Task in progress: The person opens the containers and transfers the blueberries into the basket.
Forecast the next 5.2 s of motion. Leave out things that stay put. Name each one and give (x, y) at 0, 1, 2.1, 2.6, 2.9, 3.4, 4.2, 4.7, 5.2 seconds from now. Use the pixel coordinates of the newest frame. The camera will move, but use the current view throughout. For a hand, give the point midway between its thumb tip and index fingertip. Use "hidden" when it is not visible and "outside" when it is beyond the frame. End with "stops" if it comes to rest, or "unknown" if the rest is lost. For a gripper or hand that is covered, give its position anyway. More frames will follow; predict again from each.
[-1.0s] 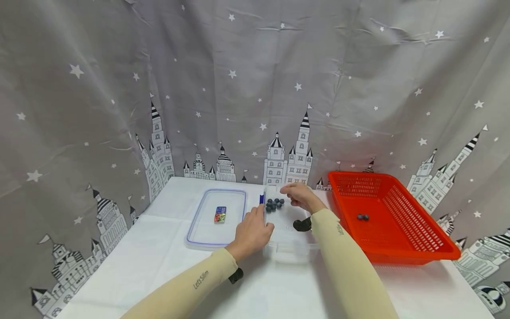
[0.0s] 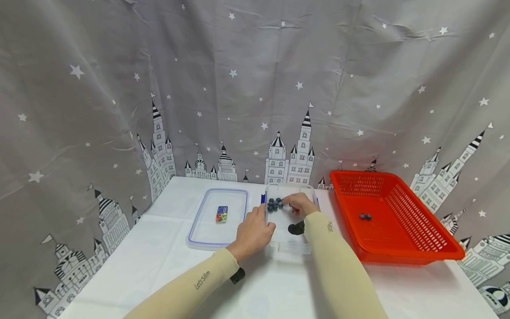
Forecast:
blueberry: (280, 206) (281, 206) (280, 206) (279, 201) (284, 194) (298, 185) (332, 183) (353, 192) (363, 206)
right hand: (275, 203) (272, 206) (272, 207) (273, 199) (276, 194) (288, 186) (324, 183) (342, 193) (357, 205)

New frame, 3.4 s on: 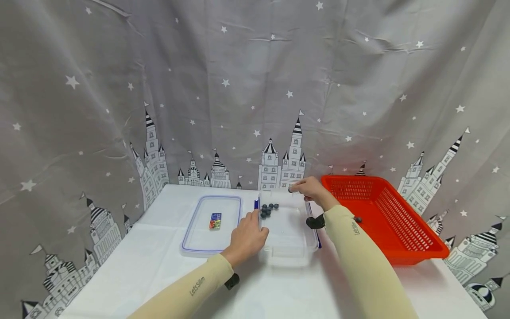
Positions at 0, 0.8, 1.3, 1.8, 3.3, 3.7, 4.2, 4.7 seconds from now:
blueberry: (290, 190) (323, 187) (343, 195) (353, 208) (365, 239) stops
right hand: (281, 190) (315, 187) (333, 196) (347, 208) (323, 193) (311, 187) (293, 185) (275, 190)

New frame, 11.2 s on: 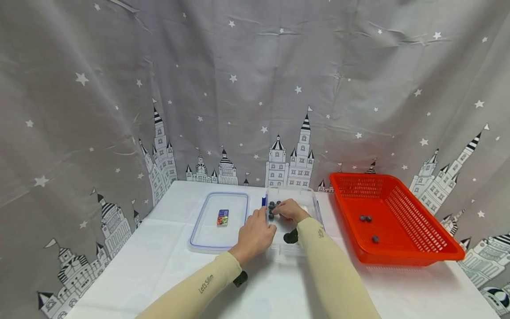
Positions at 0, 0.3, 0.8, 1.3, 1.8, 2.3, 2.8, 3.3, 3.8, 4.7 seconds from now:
blueberry: (273, 212) (273, 210) (276, 207) (281, 193) (297, 179) (323, 174) (351, 185) (366, 200) (370, 210) (369, 225)
right hand: (265, 214) (265, 213) (267, 205) (273, 195) (289, 180) (315, 176) (343, 185) (358, 204) (364, 212) (349, 201)

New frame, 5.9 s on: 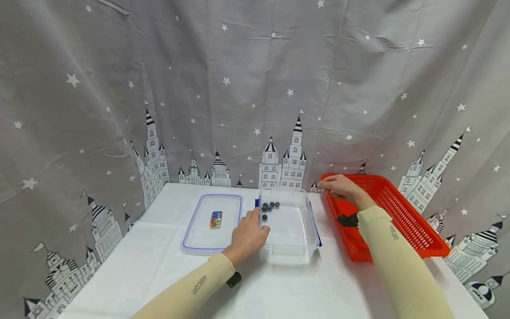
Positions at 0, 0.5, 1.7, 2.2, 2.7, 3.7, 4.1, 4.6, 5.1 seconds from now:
blueberry: (265, 217) (265, 217) (265, 217) (265, 217) (265, 217) (264, 217) (265, 216) (272, 207) (278, 199)
right hand: (309, 188) (295, 188) (266, 200) (260, 207) (257, 215) (256, 217) (257, 217) (264, 208) (270, 199)

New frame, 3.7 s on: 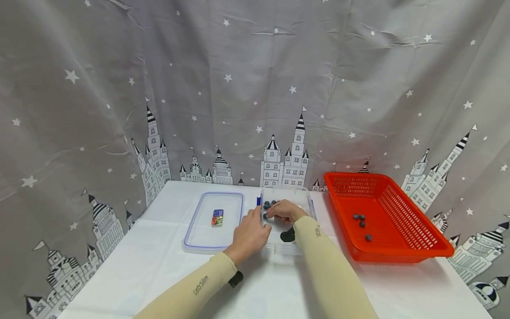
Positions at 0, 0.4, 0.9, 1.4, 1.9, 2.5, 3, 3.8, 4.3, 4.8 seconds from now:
blueberry: (266, 216) (266, 215) (274, 206) (280, 198) (295, 189) (323, 185) (342, 192) (359, 208) (349, 218) hidden
right hand: (258, 216) (258, 215) (265, 207) (271, 198) (286, 189) (312, 185) (333, 192) (354, 210) (352, 210) (332, 196)

